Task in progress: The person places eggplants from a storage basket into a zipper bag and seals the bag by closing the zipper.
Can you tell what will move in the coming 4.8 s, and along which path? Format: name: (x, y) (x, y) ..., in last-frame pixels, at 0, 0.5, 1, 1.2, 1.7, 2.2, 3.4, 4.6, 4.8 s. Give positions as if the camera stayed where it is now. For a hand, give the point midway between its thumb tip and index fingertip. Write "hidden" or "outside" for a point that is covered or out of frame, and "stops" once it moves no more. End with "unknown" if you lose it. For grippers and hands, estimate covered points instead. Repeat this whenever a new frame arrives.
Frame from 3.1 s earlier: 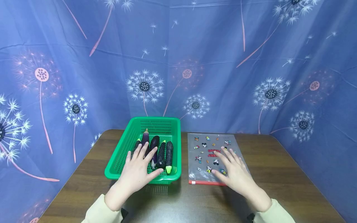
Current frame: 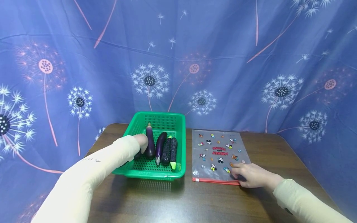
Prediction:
clear zipper bag with cartoon print: (218, 155) (218, 155) (218, 155) (218, 155) (218, 155) (218, 154) (219, 152) (218, 145) (218, 145)
dark eggplant with bright green stem: (137, 154) (137, 154) (140, 148) (141, 146) (143, 142) (145, 135) (155, 126) (175, 140) (177, 141)
right hand: (243, 182) (244, 182) (244, 181) (244, 181) (246, 179) (246, 176) (247, 164) (245, 150) (245, 149)

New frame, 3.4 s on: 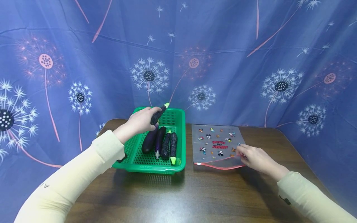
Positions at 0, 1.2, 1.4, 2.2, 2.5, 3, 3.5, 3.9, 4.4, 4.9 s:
clear zipper bag with cartoon print: (218, 147) (218, 140) (217, 140) (219, 141) (217, 139) (217, 140) (216, 141) (214, 140) stops
dark eggplant with bright green stem: (155, 118) (177, 132) (179, 133) (199, 144) (206, 152) (210, 157) (213, 160) (215, 159) (220, 158) (224, 160)
left hand: (162, 118) (182, 133) (184, 134) (202, 147) (208, 156) (214, 162) (217, 164) (220, 163) (225, 164) (229, 167)
right hand: (246, 158) (244, 144) (244, 144) (244, 141) (243, 142) (242, 144) (241, 144) (240, 144) stops

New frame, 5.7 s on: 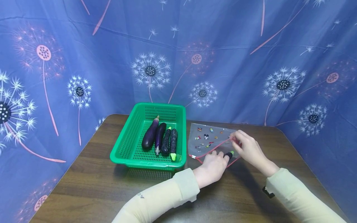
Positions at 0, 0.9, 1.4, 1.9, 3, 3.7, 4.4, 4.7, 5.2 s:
dark eggplant with bright green stem: (223, 161) (221, 160) (218, 158) (220, 156) stops
left hand: (227, 167) (226, 167) (219, 168) (223, 166) (227, 167) (219, 151) (191, 121) (179, 115) (168, 111)

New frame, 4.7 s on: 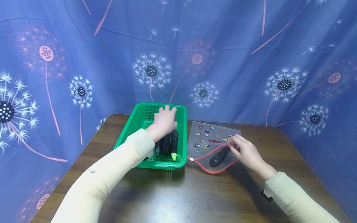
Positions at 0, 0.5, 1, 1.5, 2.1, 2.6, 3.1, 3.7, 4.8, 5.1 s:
plump purple eggplant: hidden hidden hidden hidden (153, 132) (153, 132) (151, 131) (150, 127) (152, 123) (151, 123)
left hand: (180, 115) (169, 111) (163, 114) (161, 121) (158, 125) (157, 126) (156, 125) (154, 122) (158, 119) (158, 118)

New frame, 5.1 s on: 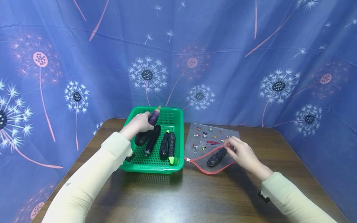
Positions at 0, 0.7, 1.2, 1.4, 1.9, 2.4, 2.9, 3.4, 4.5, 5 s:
plump purple eggplant: (148, 126) (153, 130) (160, 132) (162, 132) (167, 139) (173, 146) (180, 154) (184, 159) (201, 164) (205, 164)
left hand: (155, 121) (160, 123) (167, 127) (169, 128) (175, 134) (182, 142) (189, 152) (195, 157) (209, 163) (214, 163)

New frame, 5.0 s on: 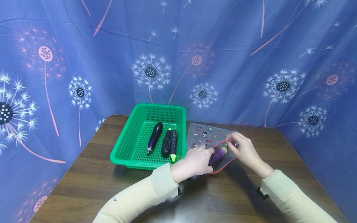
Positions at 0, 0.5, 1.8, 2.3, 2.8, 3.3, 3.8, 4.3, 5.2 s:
plump purple eggplant: (208, 163) (212, 164) (219, 163) (220, 162) (219, 162) (218, 162) (218, 162) (219, 160) (222, 157)
left hand: (217, 162) (219, 166) (225, 171) (225, 171) (222, 177) (215, 180) (215, 179) (218, 176) (223, 170)

